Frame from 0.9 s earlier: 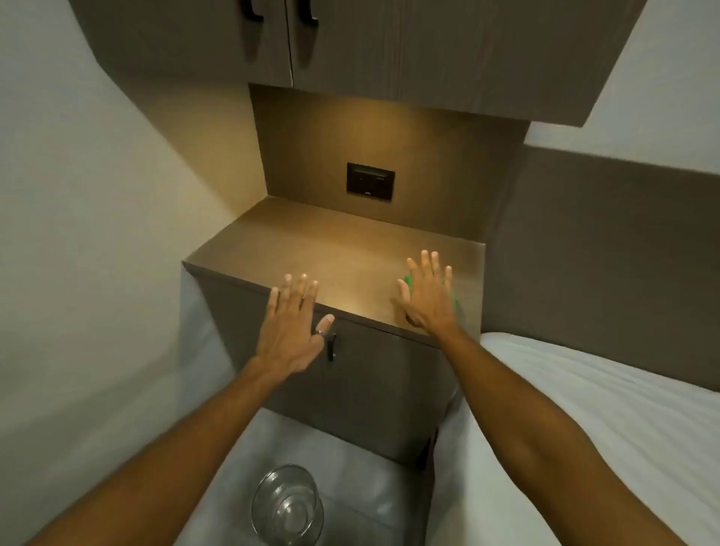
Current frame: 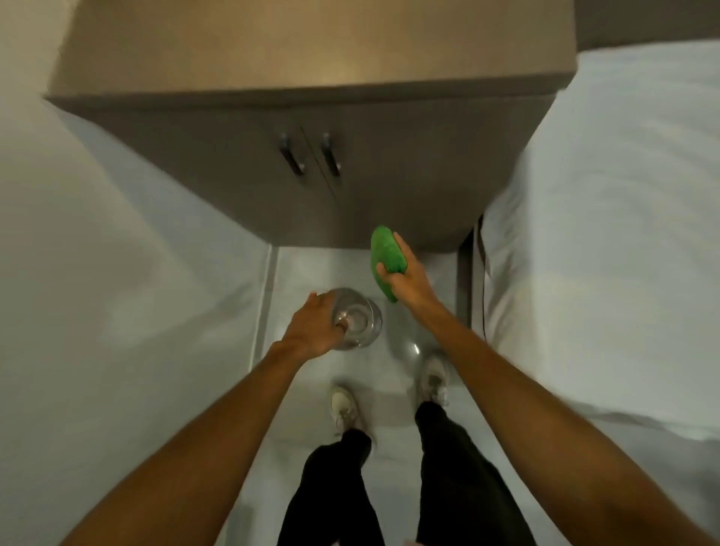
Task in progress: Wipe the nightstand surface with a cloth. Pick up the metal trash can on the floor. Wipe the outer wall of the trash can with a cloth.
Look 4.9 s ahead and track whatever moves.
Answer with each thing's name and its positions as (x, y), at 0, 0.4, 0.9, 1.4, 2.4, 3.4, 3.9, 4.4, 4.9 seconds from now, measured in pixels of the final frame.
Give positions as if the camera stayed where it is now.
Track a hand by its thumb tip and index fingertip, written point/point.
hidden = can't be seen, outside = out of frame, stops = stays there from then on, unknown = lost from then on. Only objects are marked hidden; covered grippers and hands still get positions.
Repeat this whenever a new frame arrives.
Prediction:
green cloth: (387, 259) (397, 322) (399, 336) (326, 311) (385, 305) (332, 300) (340, 299) (344, 309) (348, 316)
left hand: (348, 324)/(337, 290) (372, 353)/(361, 330) (345, 333)/(342, 322) (324, 334)/(333, 318) (342, 334)/(333, 317) (338, 338)/(335, 332) (344, 337)/(342, 321) (334, 336)/(330, 325) (340, 362)/(343, 349)
right hand: (379, 271)/(392, 235) (391, 319)/(406, 307) (390, 338)/(408, 323) (317, 330)/(323, 299) (380, 315)/(381, 298) (325, 304)/(328, 292) (335, 298)/(334, 289) (336, 309)/(335, 300) (339, 317)/(339, 305)

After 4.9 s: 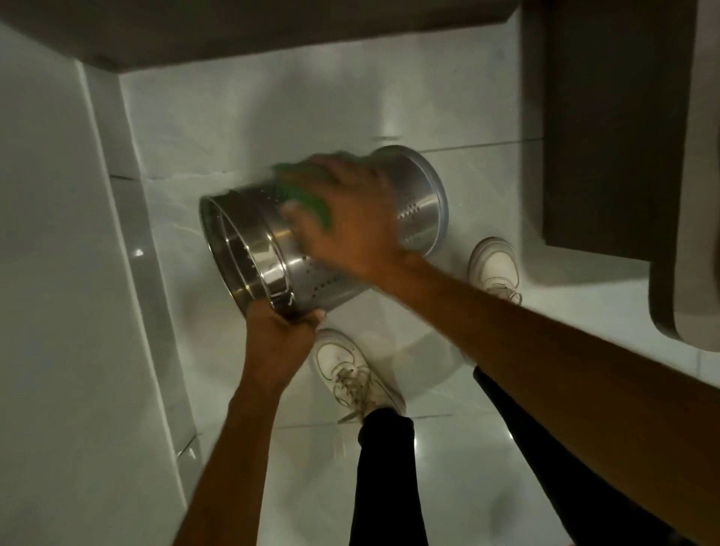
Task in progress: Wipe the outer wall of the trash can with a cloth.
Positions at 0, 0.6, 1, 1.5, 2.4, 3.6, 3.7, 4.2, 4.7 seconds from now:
green cloth: (312, 191) (250, 212) (388, 194) (393, 176) (401, 199) (413, 146) (421, 146) (411, 147) (469, 164)
perforated metal trash can: (324, 232) (328, 227) (332, 257) (337, 240) (359, 248) (350, 221) (352, 221) (333, 211) (322, 197)
left hand: (320, 311)/(319, 280) (284, 270)/(273, 241) (317, 307)/(307, 275) (335, 304)/(322, 275) (338, 326)/(328, 303) (332, 298)/(310, 268) (339, 296)/(311, 268) (324, 276)/(294, 247) (324, 260)/(304, 219)
right hand: (286, 199)/(279, 165) (223, 225)/(212, 200) (367, 196)/(366, 176) (374, 175)/(373, 156) (386, 209)/(389, 176) (398, 142)/(395, 125) (408, 145)/(413, 122) (402, 155)/(411, 122) (468, 142)/(452, 145)

